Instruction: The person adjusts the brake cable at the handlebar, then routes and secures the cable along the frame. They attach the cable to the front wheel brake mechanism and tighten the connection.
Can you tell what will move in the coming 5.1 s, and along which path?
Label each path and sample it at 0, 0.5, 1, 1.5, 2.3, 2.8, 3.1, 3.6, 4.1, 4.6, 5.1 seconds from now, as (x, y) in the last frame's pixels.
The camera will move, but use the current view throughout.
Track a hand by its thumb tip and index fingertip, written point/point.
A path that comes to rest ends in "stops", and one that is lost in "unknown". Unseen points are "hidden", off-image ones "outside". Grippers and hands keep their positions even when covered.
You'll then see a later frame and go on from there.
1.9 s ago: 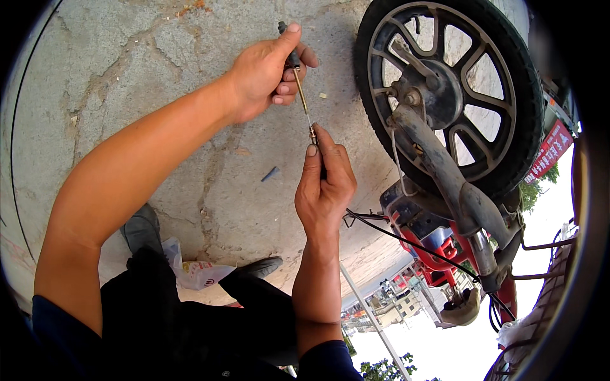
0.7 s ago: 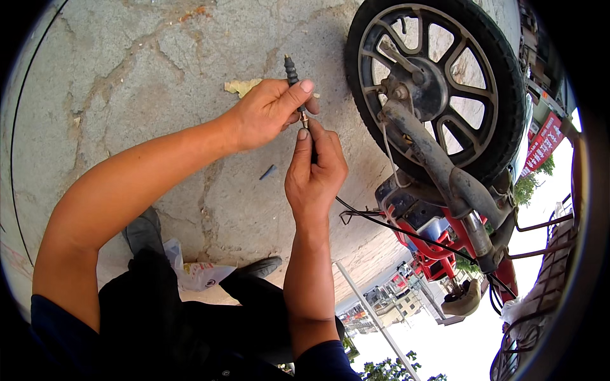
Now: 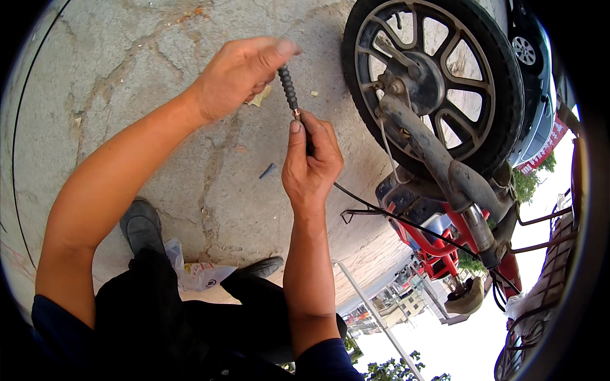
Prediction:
black brake cable: (309, 143) (315, 145) (335, 139) (359, 118) (370, 122) (369, 120) (371, 119) (370, 116) (372, 122) (372, 118) (371, 132)
black ribbed rubber boot: (288, 88) (293, 88) (320, 93) (350, 73) (372, 70) (368, 67) (374, 69) (373, 66) (378, 76) (378, 66) (368, 64)
left hand: (290, 45)/(297, 65) (290, 57)/(281, 70) (316, 68)/(315, 80) (354, 48)/(354, 65) (376, 40)/(357, 60) (373, 39)/(359, 59) (385, 44)/(368, 59) (384, 43)/(368, 57) (386, 46)/(369, 59) (387, 40)/(367, 55) (363, 38)/(361, 54)
right hand: (297, 125)/(301, 112) (304, 128)/(308, 118) (327, 123)/(329, 116) (352, 99)/(354, 96) (368, 103)/(370, 99) (368, 101)/(370, 96) (369, 100)/(370, 95) (369, 99)/(368, 95) (369, 103)/(369, 97) (372, 95)/(367, 95) (344, 116)/(353, 107)

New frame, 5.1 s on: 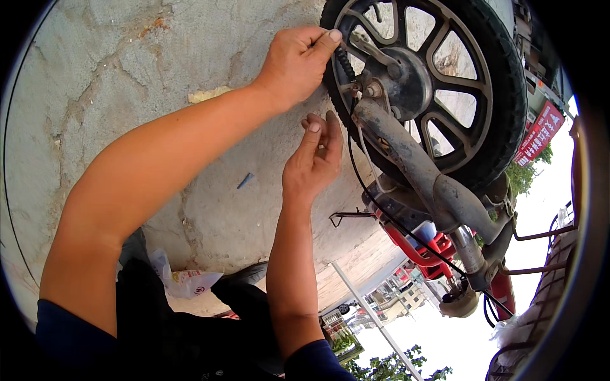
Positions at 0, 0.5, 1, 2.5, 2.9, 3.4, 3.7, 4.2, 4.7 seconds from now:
black brake cable: (350, 138) (348, 136) (348, 140) (354, 145) (361, 154) (367, 165) (365, 171) hidden hidden
left hand: (338, 34)/(337, 52) (346, 31)/(344, 53) (348, 34)/(332, 54) (336, 38)/(326, 59) (324, 42)/(316, 59) (84, 285)/(91, 286) (113, 354)/(116, 354) unknown
right hand: (320, 122)/(331, 111) (355, 69)/(342, 61) (357, 75)/(343, 69) (345, 59)/(335, 51) (342, 56)/(331, 55) (339, 62)/(333, 63) (339, 78)/(332, 78) (330, 78)/(326, 79) (331, 88)/(330, 85)

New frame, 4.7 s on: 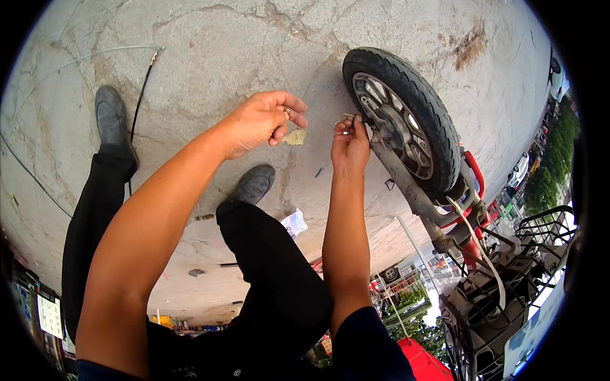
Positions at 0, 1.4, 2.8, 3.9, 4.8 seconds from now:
left hand: (289, 115)/(302, 112) (355, 102)/(360, 91) (356, 103)/(364, 97) (354, 101)/(363, 93) (355, 102)/(355, 94)
right hand: (360, 118)/(358, 117) (361, 105)/(361, 101) (361, 107)/(365, 102) (364, 114)/(366, 111) (363, 111)/(365, 107)

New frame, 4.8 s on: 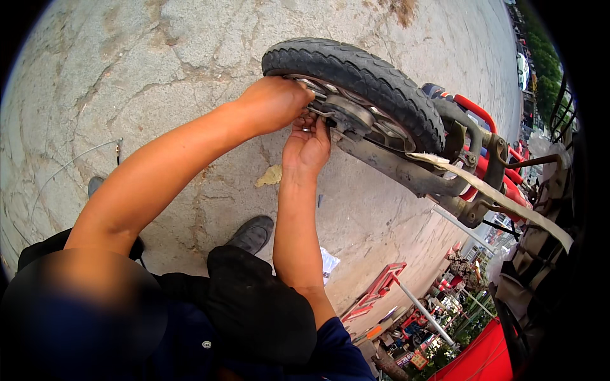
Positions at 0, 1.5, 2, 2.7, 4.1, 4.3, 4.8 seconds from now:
left hand: (301, 111)/(299, 104) (305, 115)/(312, 103) (306, 117)/(311, 107) (306, 115)/(307, 109) (307, 127)/(311, 117) (310, 128)/(319, 103) (310, 127)/(317, 105)

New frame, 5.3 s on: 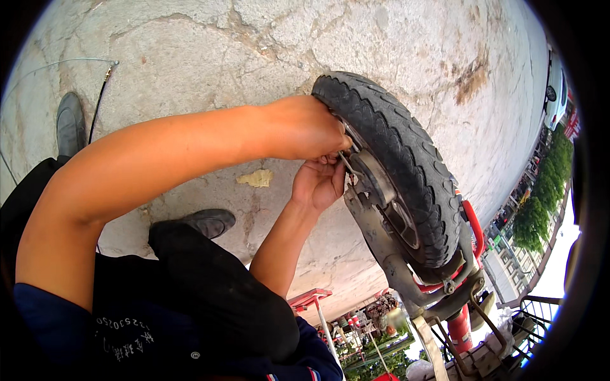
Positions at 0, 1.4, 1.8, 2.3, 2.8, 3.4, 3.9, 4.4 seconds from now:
left hand: (334, 149)/(332, 145) (331, 157)/(346, 146) (331, 155)/(345, 142) (330, 158)/(338, 148) (330, 152)/(326, 139) (332, 156)/(335, 144) stops
right hand: (344, 164)/(347, 148) (345, 162)/(351, 142) (344, 162)/(350, 139) (342, 163)/(348, 150) (353, 188)/(355, 173) (363, 179)/(365, 165) (367, 184)/(365, 171) (372, 186)/(368, 171)

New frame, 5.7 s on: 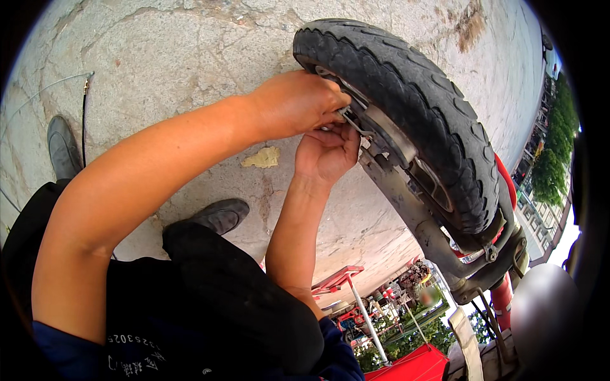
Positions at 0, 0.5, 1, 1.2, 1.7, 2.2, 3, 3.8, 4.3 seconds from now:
black brake cable: hidden hidden hidden hidden hidden hidden hidden (383, 194) (365, 194)
black ribbed rubber boot: hidden hidden hidden hidden hidden hidden hidden (356, 121) (371, 105)
left hand: (335, 116)/(332, 109) (337, 122)/(337, 109) (336, 120)/(338, 111) (329, 121)/(333, 117) (337, 120)/(337, 114) (338, 117)/(334, 112) (335, 117)/(347, 101) (348, 99)/(344, 84) (361, 89)/(357, 76)
right hand: (356, 126)/(346, 113) (360, 132)/(350, 117) (363, 131)/(355, 119) (361, 134)/(348, 127) (361, 128)/(353, 115) (357, 123)/(349, 117) (362, 152)/(369, 139) (384, 162)/(385, 148) (372, 168)/(368, 158)

